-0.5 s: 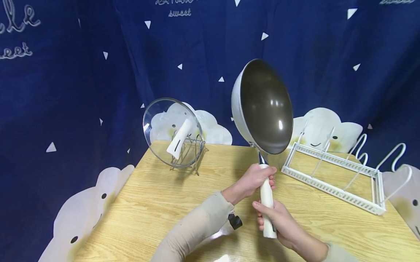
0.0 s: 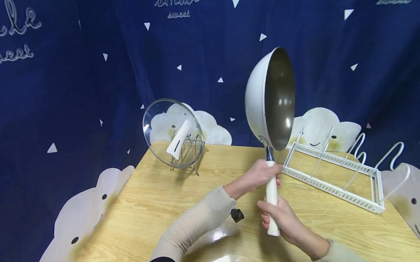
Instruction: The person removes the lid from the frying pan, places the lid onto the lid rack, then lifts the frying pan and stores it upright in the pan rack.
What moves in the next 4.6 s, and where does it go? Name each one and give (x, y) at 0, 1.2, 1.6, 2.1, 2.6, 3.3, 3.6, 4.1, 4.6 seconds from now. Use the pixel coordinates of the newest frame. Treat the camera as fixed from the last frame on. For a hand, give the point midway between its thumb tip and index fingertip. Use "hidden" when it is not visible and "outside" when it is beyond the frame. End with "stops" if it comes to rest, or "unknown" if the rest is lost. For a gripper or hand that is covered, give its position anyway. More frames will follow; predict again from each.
white frying pan: (270, 113) (306, 112) (310, 114) (316, 116) (321, 120) (327, 124) (328, 126) (327, 131) (326, 134)
left hand: (283, 173) (306, 177) (311, 177) (317, 177) (323, 177) (328, 178) stops
right hand: (262, 203) (283, 203) (287, 204) (292, 203) (297, 204) (303, 203) stops

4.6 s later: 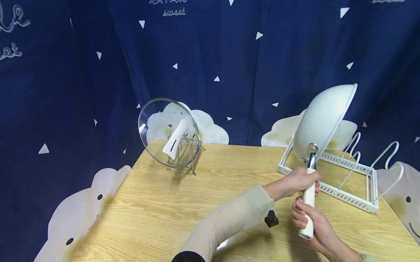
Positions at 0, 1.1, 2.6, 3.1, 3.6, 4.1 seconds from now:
white frying pan: (322, 133) (317, 141) (316, 143) stops
left hand: (322, 180) (318, 184) (315, 186) (313, 187) (312, 188) (312, 191)
right hand: (300, 203) (298, 204) (288, 210) stops

